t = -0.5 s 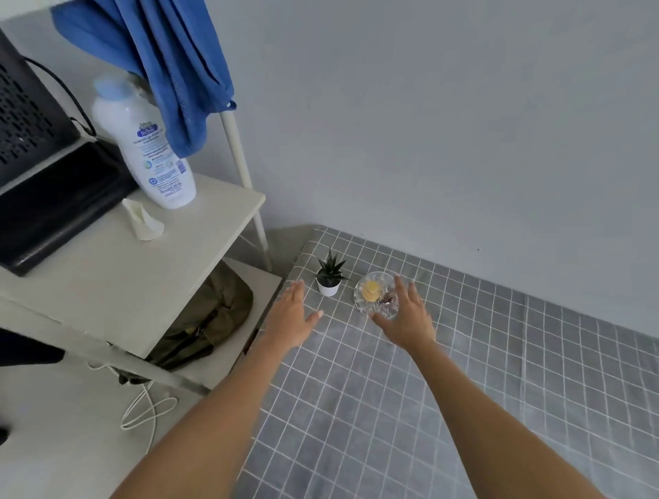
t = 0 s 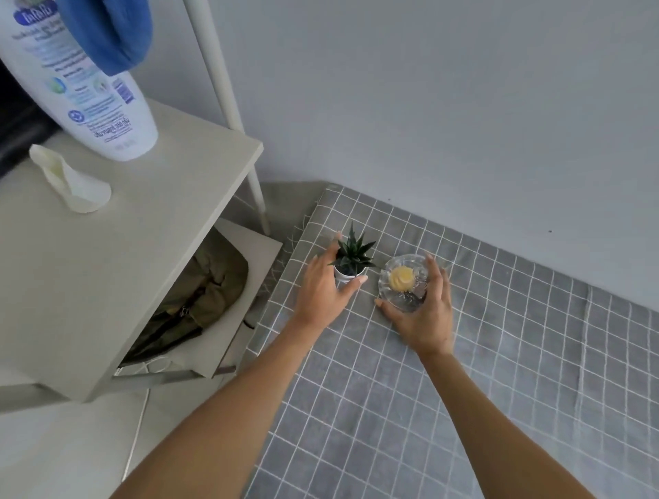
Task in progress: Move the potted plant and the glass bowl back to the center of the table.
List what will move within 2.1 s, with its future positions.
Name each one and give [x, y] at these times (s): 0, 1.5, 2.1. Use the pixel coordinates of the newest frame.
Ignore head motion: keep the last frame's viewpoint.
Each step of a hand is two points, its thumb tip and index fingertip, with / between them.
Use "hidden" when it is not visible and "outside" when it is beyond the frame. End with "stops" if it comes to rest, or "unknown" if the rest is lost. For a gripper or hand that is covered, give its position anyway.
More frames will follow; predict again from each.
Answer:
small succulent in white pot: [351, 261] [564, 397] [556, 399]
glass bowl with yellow center: [405, 282] outside [625, 433]
left hand: [368, 273]/[339, 235] [567, 409]/[538, 357] [564, 413]/[538, 381]
right hand: [377, 300]/[426, 256] [619, 449]/outside [585, 437]/[657, 413]

